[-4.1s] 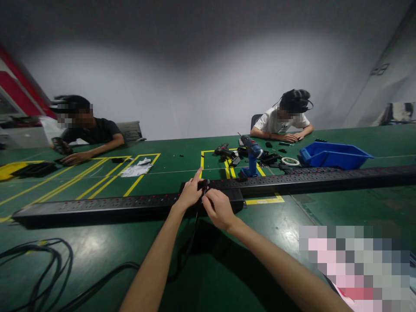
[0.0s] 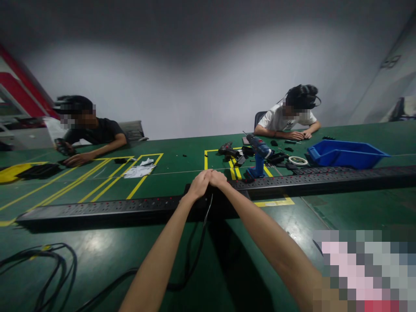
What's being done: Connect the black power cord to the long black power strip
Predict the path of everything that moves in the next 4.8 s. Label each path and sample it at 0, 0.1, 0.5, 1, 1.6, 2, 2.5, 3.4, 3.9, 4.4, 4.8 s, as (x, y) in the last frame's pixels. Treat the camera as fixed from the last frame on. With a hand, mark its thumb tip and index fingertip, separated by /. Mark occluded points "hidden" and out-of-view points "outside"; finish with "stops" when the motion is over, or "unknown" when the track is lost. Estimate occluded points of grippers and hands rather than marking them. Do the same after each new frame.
left hand: (209, 171)/(213, 170) (207, 176)/(211, 172) (208, 189)/(213, 181) (206, 188)/(212, 180) (204, 188)/(209, 185) (205, 187)/(209, 184) stops

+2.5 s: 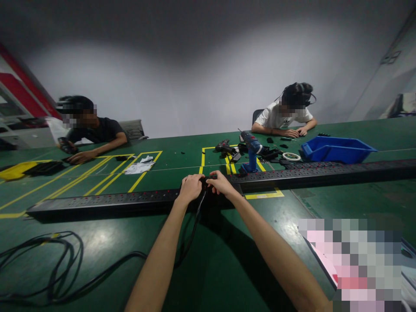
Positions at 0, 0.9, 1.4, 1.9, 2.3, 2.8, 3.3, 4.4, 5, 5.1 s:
right hand: (207, 181)/(210, 175) (206, 176)/(212, 177) (205, 182)/(211, 178) (205, 178)/(213, 177) (206, 182)/(213, 181) (205, 178)/(215, 179) (206, 183)/(215, 184) (205, 177)/(216, 180) (210, 179)/(217, 176) (211, 180)/(215, 175)

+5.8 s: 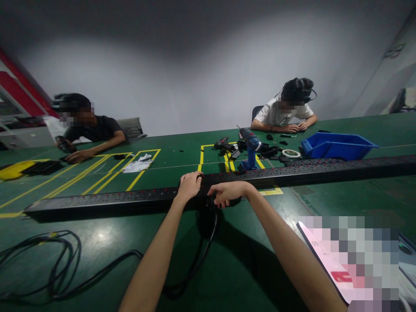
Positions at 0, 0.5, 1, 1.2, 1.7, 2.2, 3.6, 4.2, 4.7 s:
left hand: (200, 177)/(203, 173) (201, 176)/(203, 174) (200, 175)/(199, 173) (198, 175)/(199, 173) (197, 176)/(199, 173) (199, 175)/(201, 173) (194, 180)/(203, 174) (207, 186)/(216, 187) (221, 211)/(229, 210)
right hand: (215, 204)/(208, 198) (225, 193)/(218, 188) (255, 163)/(255, 168) (254, 165)/(255, 170) (253, 163)/(253, 170) (246, 164)/(247, 170) (243, 165)/(245, 170) (245, 168)/(243, 172) (246, 168)/(243, 172)

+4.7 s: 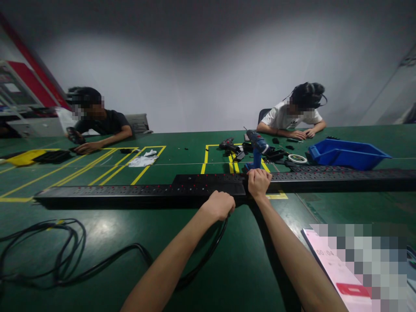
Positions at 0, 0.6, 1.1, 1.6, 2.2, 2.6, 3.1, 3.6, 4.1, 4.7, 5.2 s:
left hand: (225, 212)/(233, 212) (210, 179)/(215, 173) (208, 177)/(213, 171) (208, 176)/(212, 171) (209, 177)/(211, 168) stops
right hand: (252, 171)/(248, 175) (252, 170)/(248, 175) (252, 170)/(248, 175) (252, 170)/(248, 175) (252, 170)/(248, 175) (251, 170)/(248, 175) (251, 170)/(248, 175) (251, 170)/(248, 175) (251, 170)/(248, 175) (251, 171)/(248, 175) (235, 159)/(232, 159)

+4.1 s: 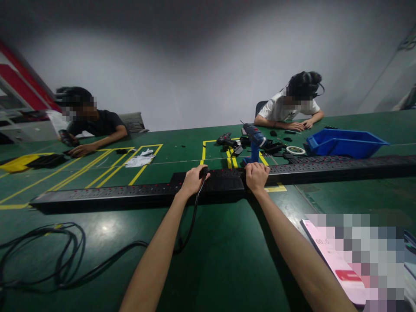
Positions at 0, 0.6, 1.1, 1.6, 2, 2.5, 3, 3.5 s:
right hand: (249, 164)/(246, 169) (249, 165)/(246, 169) (232, 153)/(229, 154) (218, 165)/(217, 165) (228, 161)/(226, 160) (230, 161)/(229, 159) (230, 162)/(228, 160) (206, 166)/(208, 168)

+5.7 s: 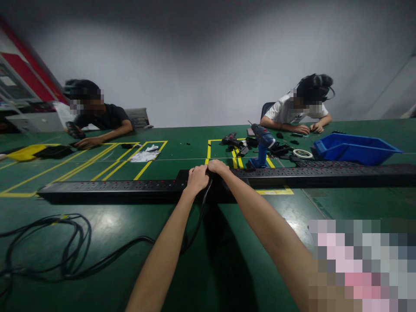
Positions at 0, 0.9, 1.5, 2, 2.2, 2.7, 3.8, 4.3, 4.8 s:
right hand: (207, 165)/(209, 165) (209, 165)/(210, 167) (216, 163)/(214, 163) (226, 160)/(223, 158) (227, 160)/(225, 159) (231, 154)/(225, 160) (229, 155)/(225, 160) stops

